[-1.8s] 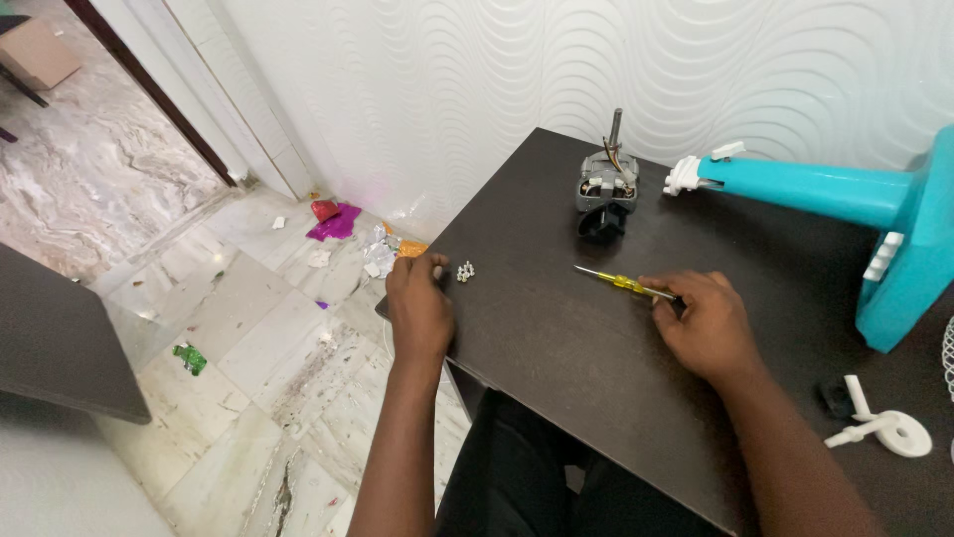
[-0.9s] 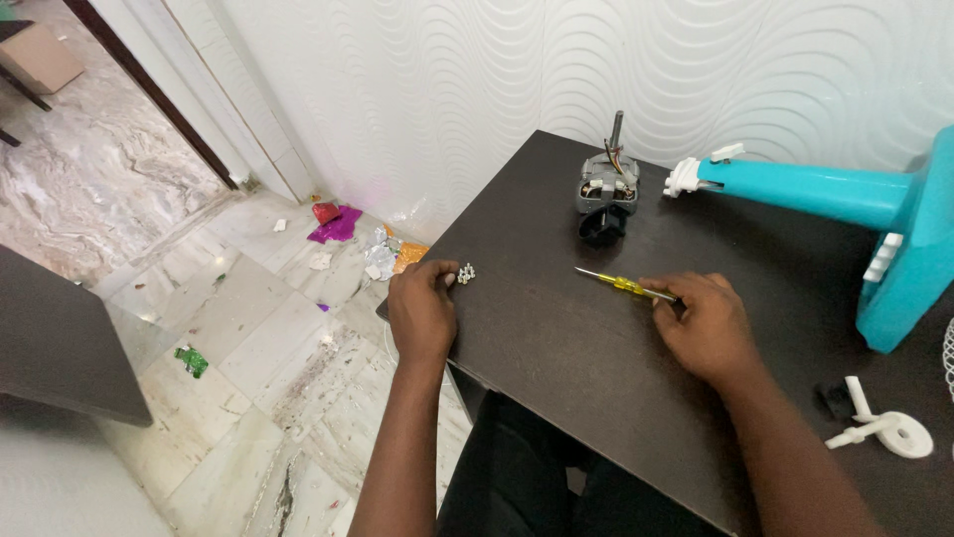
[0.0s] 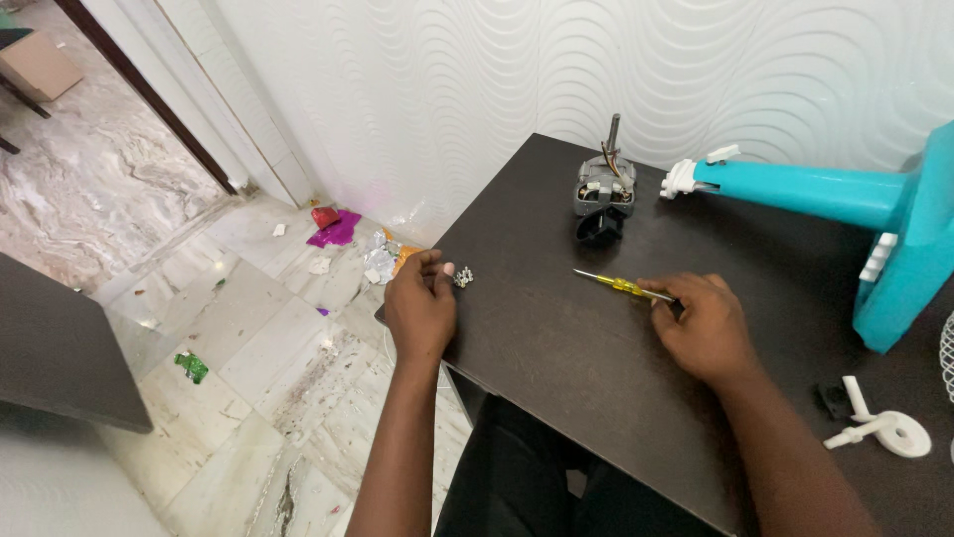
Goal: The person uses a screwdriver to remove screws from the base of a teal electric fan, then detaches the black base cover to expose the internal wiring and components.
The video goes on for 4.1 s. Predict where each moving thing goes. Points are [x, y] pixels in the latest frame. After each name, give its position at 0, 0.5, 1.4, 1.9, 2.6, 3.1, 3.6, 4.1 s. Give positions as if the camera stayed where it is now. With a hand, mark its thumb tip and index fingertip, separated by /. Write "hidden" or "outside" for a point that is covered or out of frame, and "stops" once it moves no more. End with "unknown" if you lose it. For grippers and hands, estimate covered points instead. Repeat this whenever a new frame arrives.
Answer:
yellow screwdriver: [623, 285] [642, 282] [655, 280] [655, 279] hidden hidden hidden [690, 271]
black plastic gearbox housing: [599, 228] [603, 232] [604, 234] [612, 232] [672, 276] [674, 277] [709, 294] [778, 318]
left hand: [448, 270]/[438, 258] [590, 251]/[581, 224] [596, 255]/[589, 245] [599, 251]/[597, 239] [657, 296]/[661, 272] [670, 298]/[662, 252] [698, 314]/[695, 277] [759, 332]/[773, 284]
right hand: [657, 311]/[646, 283] [674, 305]/[663, 281] [681, 302]/[673, 279] [683, 308]/[679, 282] [680, 280]/[698, 251] [694, 279]/[712, 256] [721, 306]/[755, 281] [782, 340]/[832, 326]

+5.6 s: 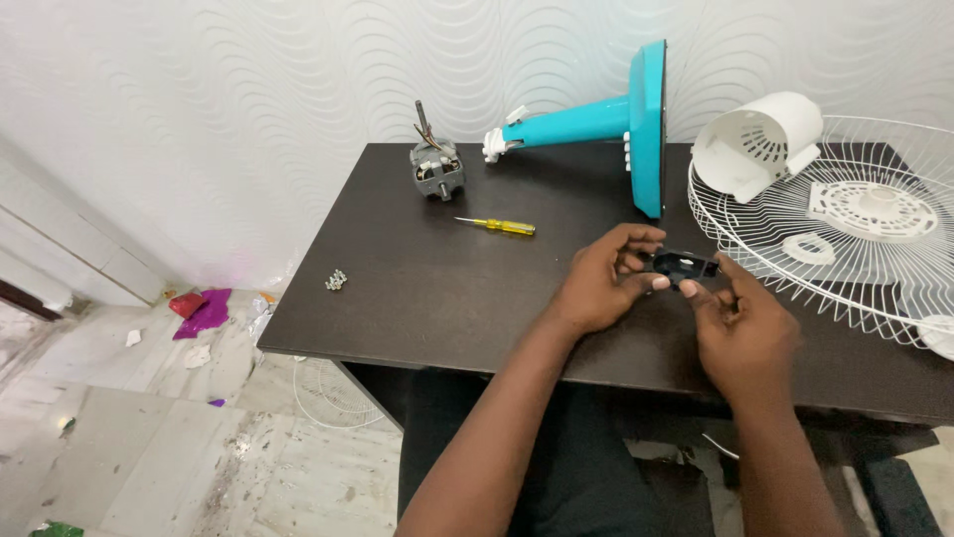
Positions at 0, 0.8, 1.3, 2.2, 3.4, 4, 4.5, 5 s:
black plastic gearbox housing: [681, 265] [693, 280] [696, 281] [705, 283] [692, 289] stops
left hand: [665, 281]/[662, 235] [679, 299]/[672, 245] [675, 299]/[674, 252] [671, 284]/[660, 247] [512, 237]/[505, 238] [450, 202]/[443, 216] [458, 202]/[442, 179] [446, 200]/[435, 184]
right hand: [683, 290]/[722, 261] [710, 295]/[737, 261] [711, 298]/[740, 263] [710, 295]/[745, 264] [550, 287]/[554, 277] [507, 267]/[511, 256] [526, 247]/[527, 227] [527, 244]/[525, 234]

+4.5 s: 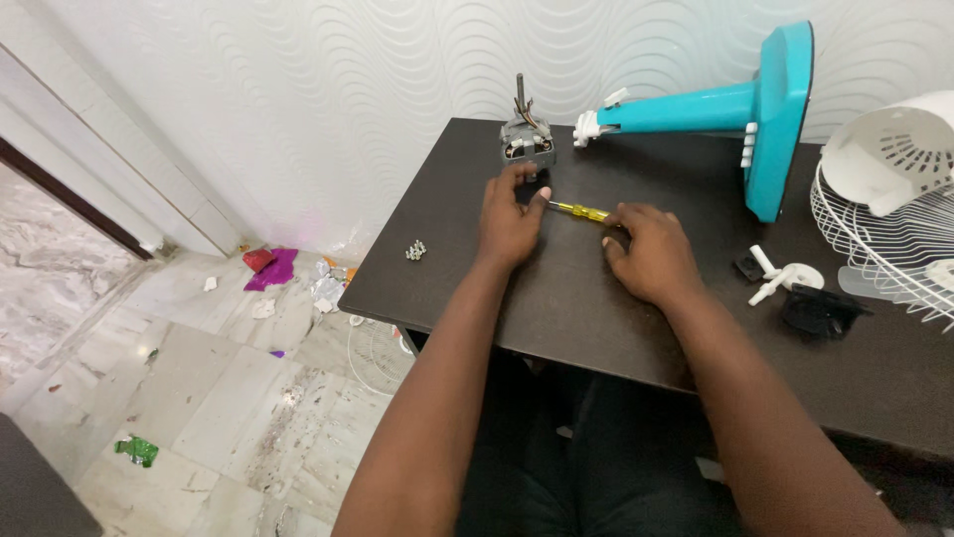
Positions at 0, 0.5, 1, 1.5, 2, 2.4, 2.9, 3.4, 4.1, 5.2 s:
yellow screwdriver: [581, 212] [585, 214] [590, 217] [593, 217] [592, 214] [592, 215] [595, 214] [628, 208] [654, 208] [738, 218]
grey fan motor: [528, 145] [520, 146] [519, 156] [515, 168] [482, 171] [481, 172] [484, 176] [479, 182] stops
left hand: [545, 190]/[530, 165] [532, 188]/[521, 170] [516, 187]/[516, 177] [503, 187]/[497, 193] [477, 188]/[470, 194] [466, 184]/[458, 184] [467, 189]/[459, 186] [505, 174]/[440, 155] [588, 222]/[589, 180] [584, 220]/[583, 179]
right hand: [610, 246]/[614, 224] [613, 242]/[611, 232] [615, 243]/[617, 232] [614, 242]/[614, 232] [616, 240]/[616, 231] [616, 241]/[616, 231] [619, 235]/[619, 226] [647, 211]/[660, 205] [676, 192]/[688, 190] [705, 203]/[803, 175]

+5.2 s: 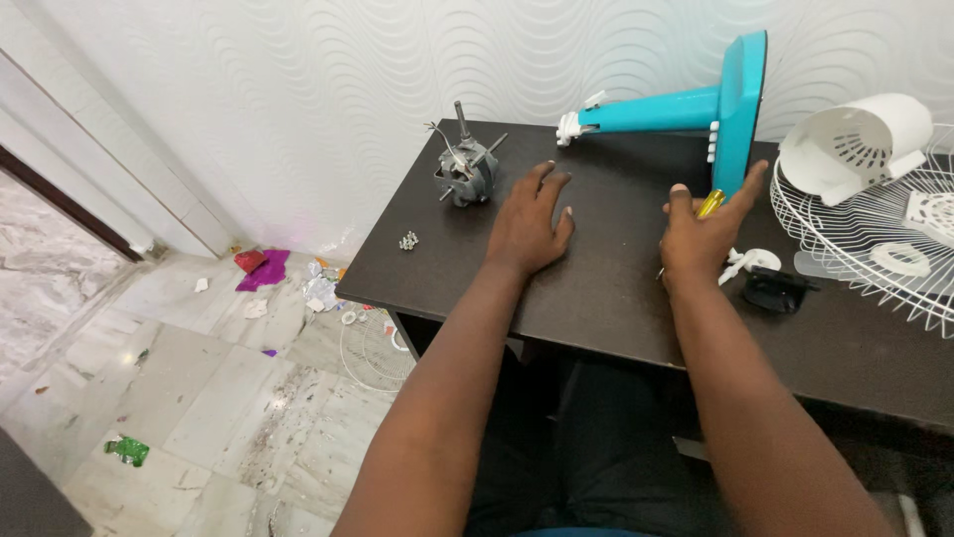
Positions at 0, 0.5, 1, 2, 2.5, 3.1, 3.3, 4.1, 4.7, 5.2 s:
yellow screwdriver: [707, 209] [695, 209] [686, 198] [633, 221] [645, 241] [653, 236] [621, 243] [577, 257] stops
teal fan base with stand: [726, 113] [702, 121] [701, 125] [627, 137] [595, 159] [594, 165] stops
left hand: [566, 212]/[565, 174] [565, 212]/[562, 174] [564, 214]/[560, 176] [596, 178]/[573, 172] [549, 188]/[523, 171] [546, 196]/[526, 175] [543, 196]/[526, 178] [547, 198]/[539, 189] [548, 201]/[544, 195] [547, 203]/[544, 197]
right hand: [677, 195]/[764, 169] [668, 199]/[700, 178] [642, 205]/[712, 163] [607, 219]/[625, 197] [664, 197]/[642, 221] [641, 229]/[651, 232] [614, 244]/[625, 237] [578, 259]/[584, 253] [572, 261]/[582, 254] [562, 265]/[583, 272]

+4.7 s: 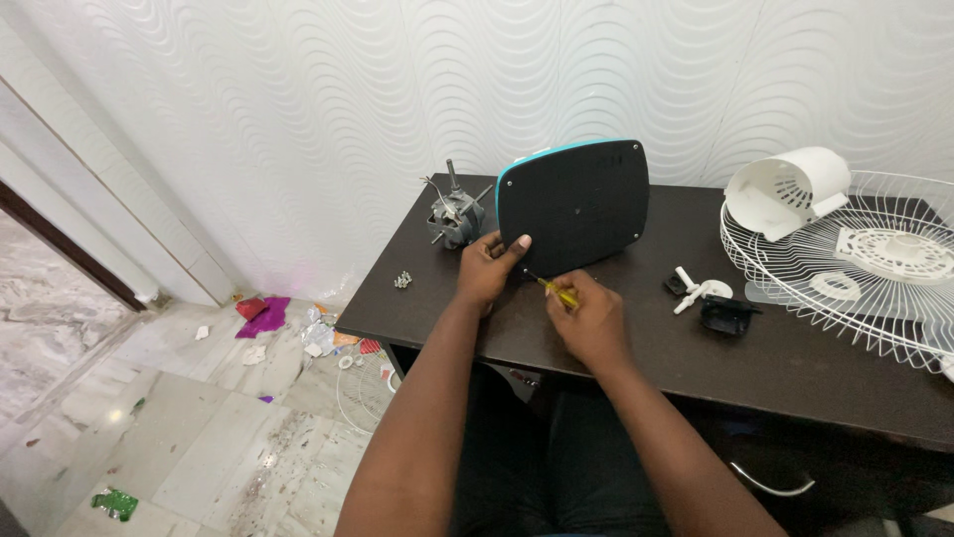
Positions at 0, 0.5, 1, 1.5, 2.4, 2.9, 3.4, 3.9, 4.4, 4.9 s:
small silver screw: [525, 270] [526, 272] [526, 272] [527, 272] [527, 270] [527, 273] [528, 272] [541, 279] stops
left hand: [527, 240]/[525, 235] [526, 241]/[525, 236] [529, 240]/[525, 234] [529, 241]/[525, 237] [530, 241]/[524, 240] [529, 241]/[524, 236] [526, 237]/[515, 236] [536, 248]/[522, 250] [543, 251]/[526, 253] [543, 253]/[528, 254]
right hand: [548, 291]/[558, 285] [540, 296]/[559, 302] [543, 291]/[557, 287] [544, 293]/[557, 285] [546, 292]/[556, 272] [543, 290]/[551, 265] [553, 291]/[558, 279] [545, 287]/[558, 290] stops

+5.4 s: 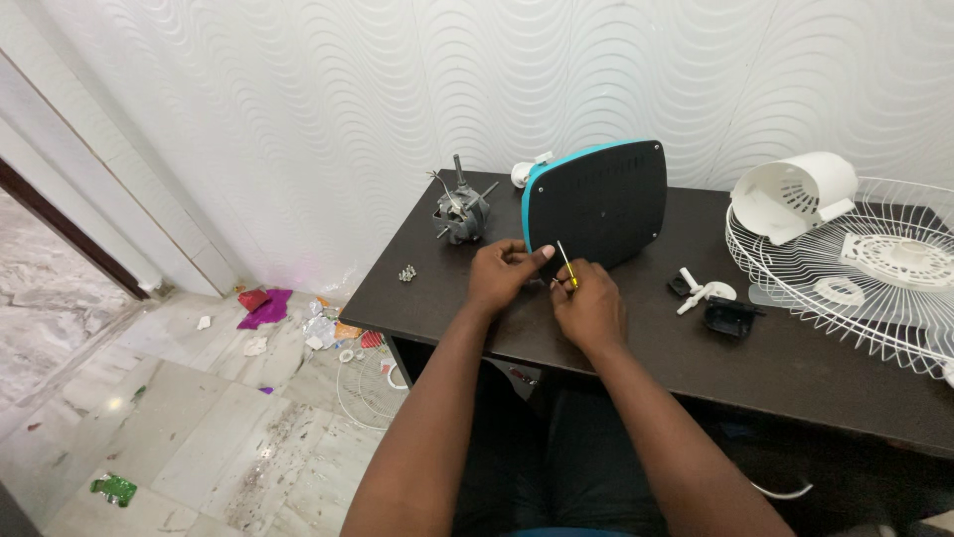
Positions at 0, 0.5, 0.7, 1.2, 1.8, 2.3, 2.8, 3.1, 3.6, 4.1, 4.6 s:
small silver screw: [555, 280] [553, 280] [552, 281] [553, 279] [549, 278] [531, 279] hidden hidden hidden hidden hidden
left hand: [550, 252]/[534, 251] [549, 253]/[532, 253] [548, 251]/[534, 251] [542, 244]/[523, 240] [543, 273]/[540, 270] [524, 279]/[520, 276] [426, 289]/[416, 287] [426, 283]/[417, 282] [423, 287]/[416, 289] [417, 285]/[404, 290] [416, 280]/[391, 293]

